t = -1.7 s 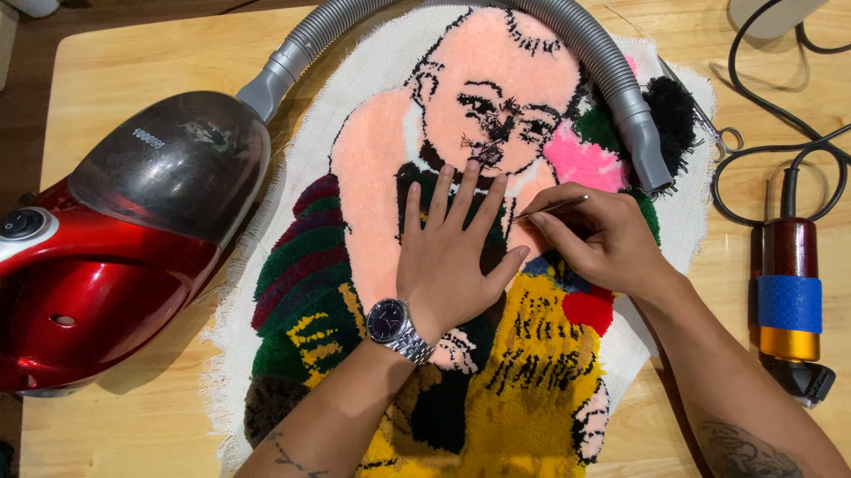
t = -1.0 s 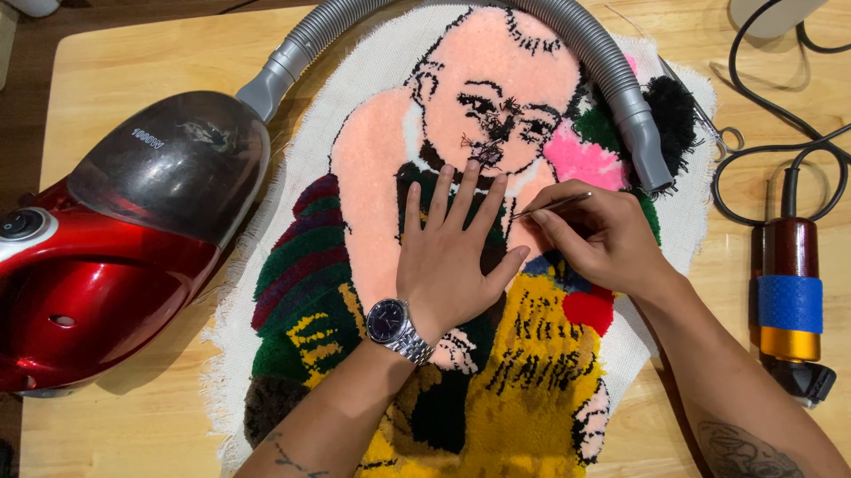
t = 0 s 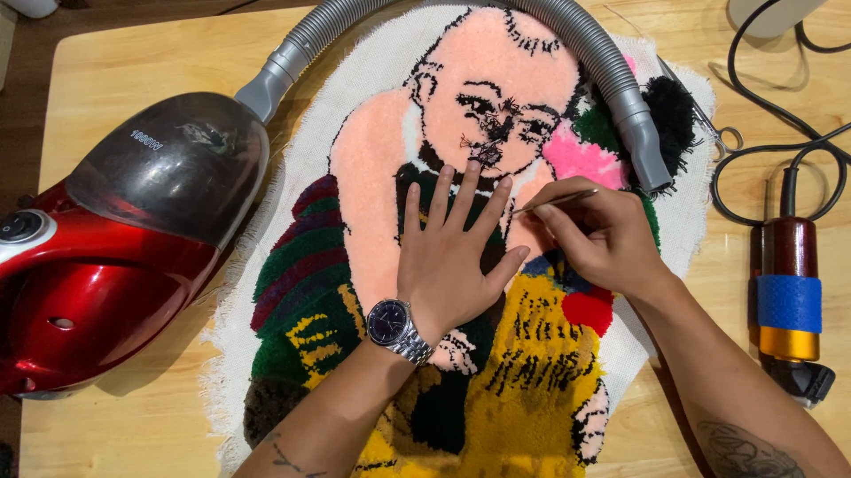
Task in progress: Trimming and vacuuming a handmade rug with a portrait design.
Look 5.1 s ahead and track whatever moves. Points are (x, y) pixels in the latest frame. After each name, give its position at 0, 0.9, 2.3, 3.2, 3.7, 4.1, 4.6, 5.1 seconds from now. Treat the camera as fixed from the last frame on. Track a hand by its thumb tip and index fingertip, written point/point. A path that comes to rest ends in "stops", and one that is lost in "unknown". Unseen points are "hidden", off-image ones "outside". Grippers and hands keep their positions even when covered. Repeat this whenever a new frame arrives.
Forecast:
metal tweezers: (556, 200) (554, 206) (550, 207) (612, 166) (553, 211) stops
left hand: (524, 249)/(505, 176) (525, 247)/(507, 178) (527, 249)/(508, 179) (519, 216)/(524, 186) (504, 196)/(491, 154) (500, 213)/(475, 162) stops
right hand: (545, 214)/(534, 201) (538, 221)/(530, 207) (539, 221)/(530, 210) (596, 167)/(592, 166) (545, 218)/(537, 210) (540, 223)/(526, 216) stops

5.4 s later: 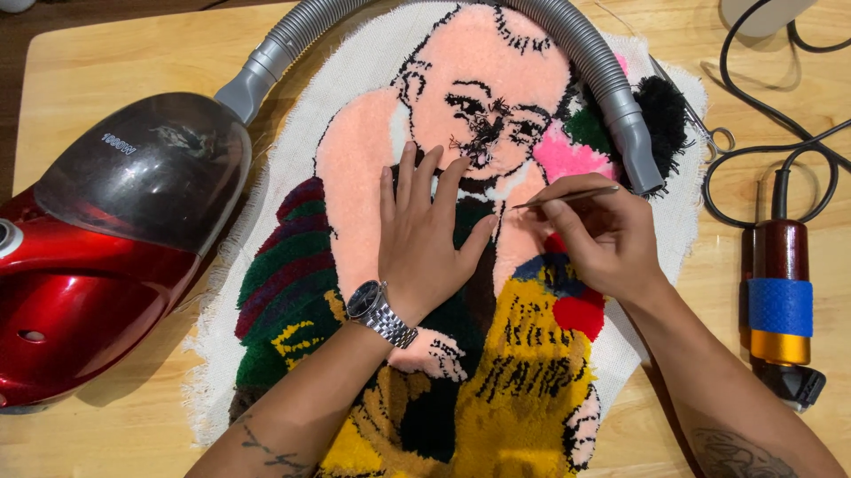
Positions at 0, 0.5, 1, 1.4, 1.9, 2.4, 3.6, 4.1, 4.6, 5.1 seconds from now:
metal tweezers: (565, 198) (556, 202) (544, 213) (539, 217) (557, 199) (588, 185) (589, 178) (578, 175) (577, 220) (523, 291)
grey vacuum hose with nozzle: (628, 127) (628, 127) (628, 127) (628, 127) (628, 127) (628, 127) (628, 127) (628, 127) (628, 127) (636, 112)
red handheld vacuum cleaner body: (104, 246) (104, 246) (104, 246) (104, 246) (104, 246) (104, 246) (104, 246) (104, 246) (104, 246) (155, 229)
left hand: (493, 215)/(464, 159) (494, 214)/(464, 159) (495, 215)/(462, 159) (493, 216)/(464, 159) (499, 236)/(507, 195) (463, 146)/(490, 115) (544, 289)/(475, 195) (551, 284)/(496, 188) (516, 264)/(458, 171) (173, 219)/(107, 172)
right hand: (544, 202)/(531, 194) (533, 209)/(523, 201) (533, 218)/(519, 215) (529, 222)/(517, 219) (540, 210)/(531, 196) (564, 193)/(560, 181) (575, 185)/(574, 169) (564, 182)/(562, 167) (569, 224)/(561, 194) (636, 143)/(647, 130)

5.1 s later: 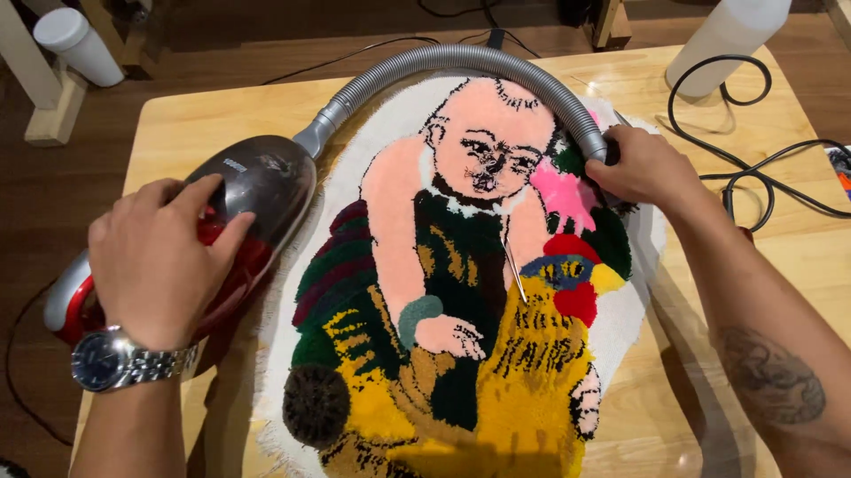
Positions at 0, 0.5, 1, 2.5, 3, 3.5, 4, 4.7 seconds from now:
metal tweezers: (515, 272) (515, 272) (515, 272) (515, 272) (515, 272) (443, 314) (442, 303) (446, 318)
grey vacuum hose with nozzle: (596, 149) (578, 129) (540, 98) (488, 185) (501, 156) (523, 152) (520, 180) (534, 150)
red handheld vacuum cleaner body: (229, 228) (211, 243) (218, 251) (219, 237) (192, 257) stops
left hand: (250, 216)/(207, 181) (168, 253)/(137, 215) (170, 259)/(150, 218) (201, 223)/(138, 193) (542, 325)/(532, 276) (410, 317)/(425, 310) (441, 300)/(440, 250) (501, 320)/(446, 219)
right hand: (596, 170)/(605, 161) (585, 125)/(577, 148) (534, 95)/(546, 87) (476, 205)/(480, 192) (490, 159)/(502, 143) (507, 165)/(517, 138) (509, 200)/(516, 185) (519, 171)/(528, 146)

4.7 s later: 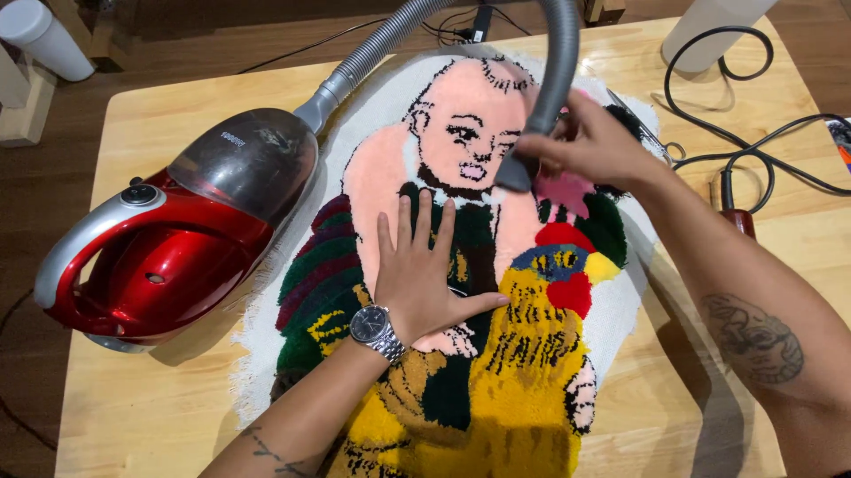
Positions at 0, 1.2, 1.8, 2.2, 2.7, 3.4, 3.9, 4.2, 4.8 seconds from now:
grey vacuum hose with nozzle: (536, 130) (516, 184) (520, 157) (519, 185) (522, 196) (542, 150) (612, 138) (612, 138) (515, 147)
red handheld vacuum cleaner body: (186, 228) (186, 228) (186, 228) (186, 228) (186, 228) (220, 210) (213, 228) (187, 209) (187, 209)
maroon electric rug trimmer with blue band: (741, 226) (741, 226) (741, 226) (741, 226) (741, 226) (741, 226) (741, 226) (781, 274) (694, 193)
left hand: (506, 303)/(448, 202) (494, 332)/(445, 229) (497, 334)/(444, 230) (489, 352)/(445, 238) (488, 349)/(444, 235) (188, 182)/(128, 154) (197, 186)/(134, 165) (453, 161)/(433, 145) (534, 148)/(511, 146)
right hand: (522, 149)/(530, 124) (508, 210)/(509, 179) (510, 172)/(517, 147) (512, 204)/(514, 180) (518, 211)/(518, 184) (537, 162)/(541, 150) (692, 198)/(765, 203) (722, 270)/(758, 250) (674, 143)/(622, 179)

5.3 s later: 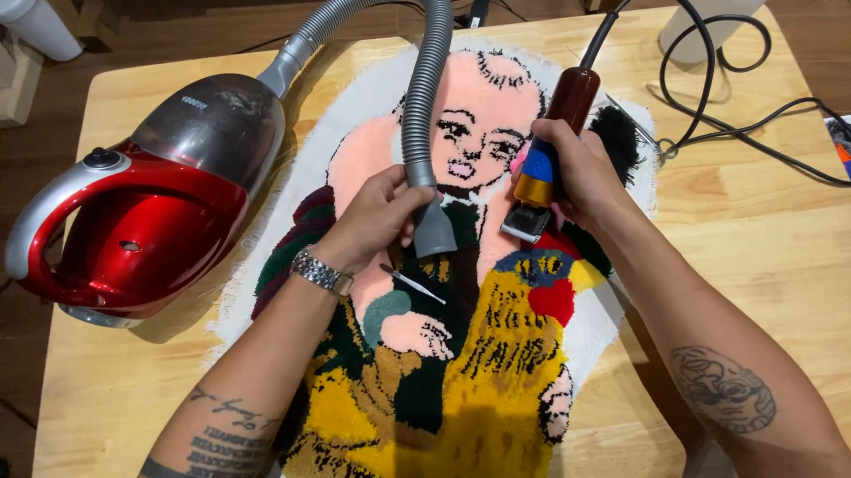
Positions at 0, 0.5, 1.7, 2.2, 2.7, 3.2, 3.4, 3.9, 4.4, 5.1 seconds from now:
grey vacuum hose with nozzle: (422, 183) (411, 180) (445, 151) (414, 160) stops
maroon electric rug trimmer with blue band: (545, 157) (531, 147) (574, 132) (561, 142) (528, 121) (512, 117) (507, 117) (504, 123) stops
left hand: (429, 193)/(429, 185) (418, 188)/(417, 190) (458, 150)/(448, 152) (427, 158)/(416, 159) (427, 168)/(422, 164) stops
right hand: (519, 117)/(537, 136) (510, 109)/(517, 136) (542, 133)/(561, 145) (539, 135)/(556, 142) (505, 135)/(518, 125) (491, 139)/(506, 131) (488, 138)/(501, 128) (484, 146)/(497, 135) (486, 146)/(496, 139) (485, 153)/(487, 140)

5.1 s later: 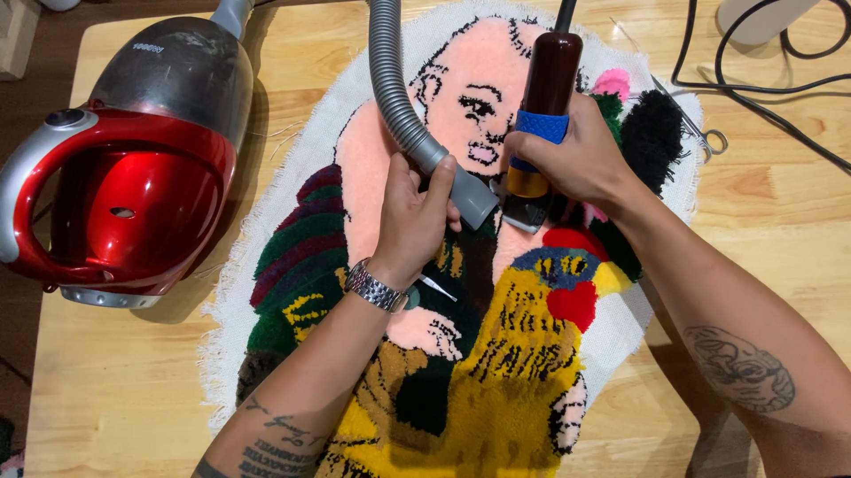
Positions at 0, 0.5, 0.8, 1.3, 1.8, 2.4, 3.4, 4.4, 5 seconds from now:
grey vacuum hose with nozzle: (431, 157) (426, 166) (426, 167) (426, 168) (425, 175) (425, 175) (422, 176) (445, 213) (442, 221)
maroon electric rug trimmer with blue band: (543, 127) (542, 131) (539, 135) (529, 150) (529, 152) (527, 150) (519, 165) (615, 116) (621, 134)
left hand: (451, 164)/(442, 158) (440, 166)/(434, 166) (441, 167)/(431, 171) (440, 169)/(431, 170) (441, 174)/(433, 178) (439, 175)/(431, 179) (440, 177)/(429, 180) (464, 223)/(453, 202) (461, 222)/(448, 212)
right hand: (514, 145)/(517, 129) (509, 148)/(521, 139) (504, 152)/(516, 144) (497, 170)/(505, 157) (498, 172)/(501, 154) (498, 172)/(501, 149) (490, 190)/(488, 165) (586, 132)/(602, 103) (639, 117)/(586, 132)

